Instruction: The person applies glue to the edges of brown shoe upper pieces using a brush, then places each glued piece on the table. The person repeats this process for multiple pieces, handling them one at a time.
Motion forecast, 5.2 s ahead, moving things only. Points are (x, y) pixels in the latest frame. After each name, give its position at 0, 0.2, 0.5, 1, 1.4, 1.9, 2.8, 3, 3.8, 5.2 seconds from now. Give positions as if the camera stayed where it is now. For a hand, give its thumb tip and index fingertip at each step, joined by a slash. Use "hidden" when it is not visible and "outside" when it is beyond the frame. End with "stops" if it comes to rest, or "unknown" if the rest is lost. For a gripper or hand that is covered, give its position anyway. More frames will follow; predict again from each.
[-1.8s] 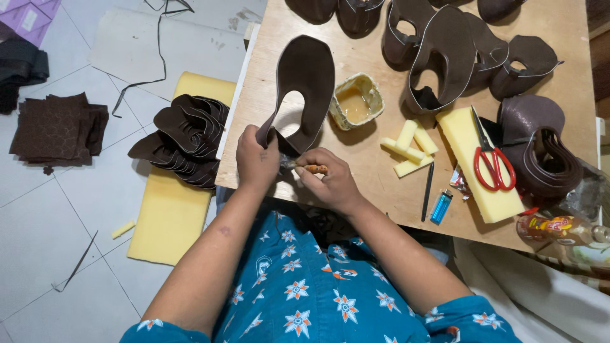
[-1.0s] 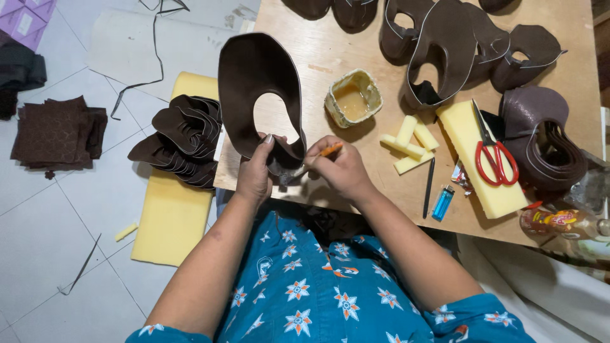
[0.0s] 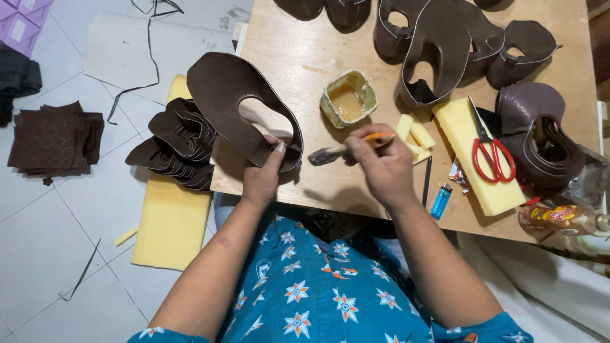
brown shoe upper: (234, 105) (233, 103) (233, 100) (234, 112) (234, 115) (241, 129) (227, 135) (226, 127) (227, 139) (248, 103)
orange-handled glue brush: (351, 148) (316, 158) (304, 167) (289, 172) (297, 171) (298, 175) (323, 160) (320, 175) (316, 172) (320, 178)
left hand: (280, 148)/(276, 144) (280, 148)/(277, 143) (263, 144)/(269, 138) (237, 137)/(259, 141) (241, 138)/(262, 144) (245, 138)/(270, 136) (287, 168)/(279, 156) (278, 163)/(274, 157) (278, 164)/(277, 186) (281, 155)/(278, 159)
right hand: (350, 143)/(352, 138) (314, 163)/(318, 156) (300, 174)/(301, 164) (292, 178)/(289, 168) (302, 178)/(298, 171) (304, 186)/(301, 178) (325, 164)/(323, 156) (321, 174)/(323, 169) (316, 172)/(315, 170) (323, 180)/(320, 175)

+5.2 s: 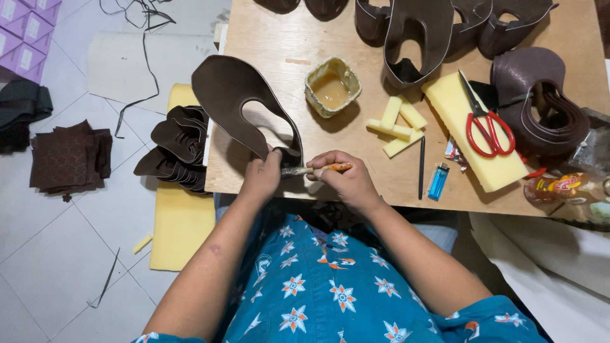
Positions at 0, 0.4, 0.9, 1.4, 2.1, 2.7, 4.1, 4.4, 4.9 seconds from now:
brown shoe upper: (239, 103) (282, 91) (269, 100) (260, 117) (241, 119) (266, 107) (263, 145) (281, 145) (333, 99)
orange-handled glue brush: (315, 170) (324, 164) (325, 164) (321, 172) (311, 173) (327, 179) (379, 151) (359, 148) (405, 119)
left hand: (277, 151)/(276, 156) (284, 146)/(280, 152) (282, 153)/(277, 166) (296, 171)/(293, 168) (275, 166)/(276, 169) (282, 163)/(283, 158) (278, 163)/(296, 169) (292, 173)/(303, 184) (285, 149)/(304, 157)
right hand: (318, 172)/(315, 167) (325, 175)/(324, 168) (326, 178)/(326, 172) (317, 180)/(316, 171) (311, 179)/(306, 173) (327, 183)/(325, 180) (364, 147)/(360, 140) (339, 150)/(341, 139) (377, 120)/(375, 110)

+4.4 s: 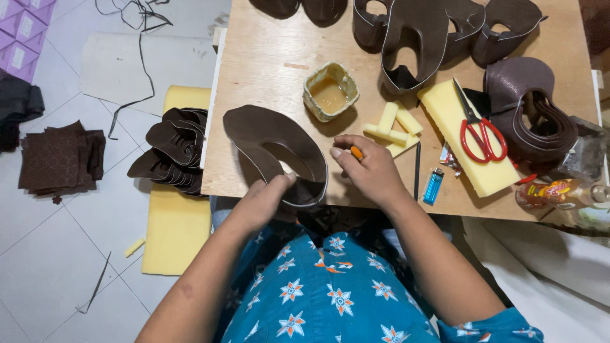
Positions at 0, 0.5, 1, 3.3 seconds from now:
brown shoe upper: (278, 149) (331, 103) (481, 12) (280, 16)
orange-handled glue brush: (356, 152) (401, 124) (542, 46) hidden
left hand: (289, 176)/(300, 188) (282, 153)/(300, 160) (284, 144)/(277, 148) (283, 150)/(276, 152)
right hand: (336, 154)/(338, 144) (374, 125)/(371, 115) (514, 45)/(517, 35) (452, 309)/(450, 276)

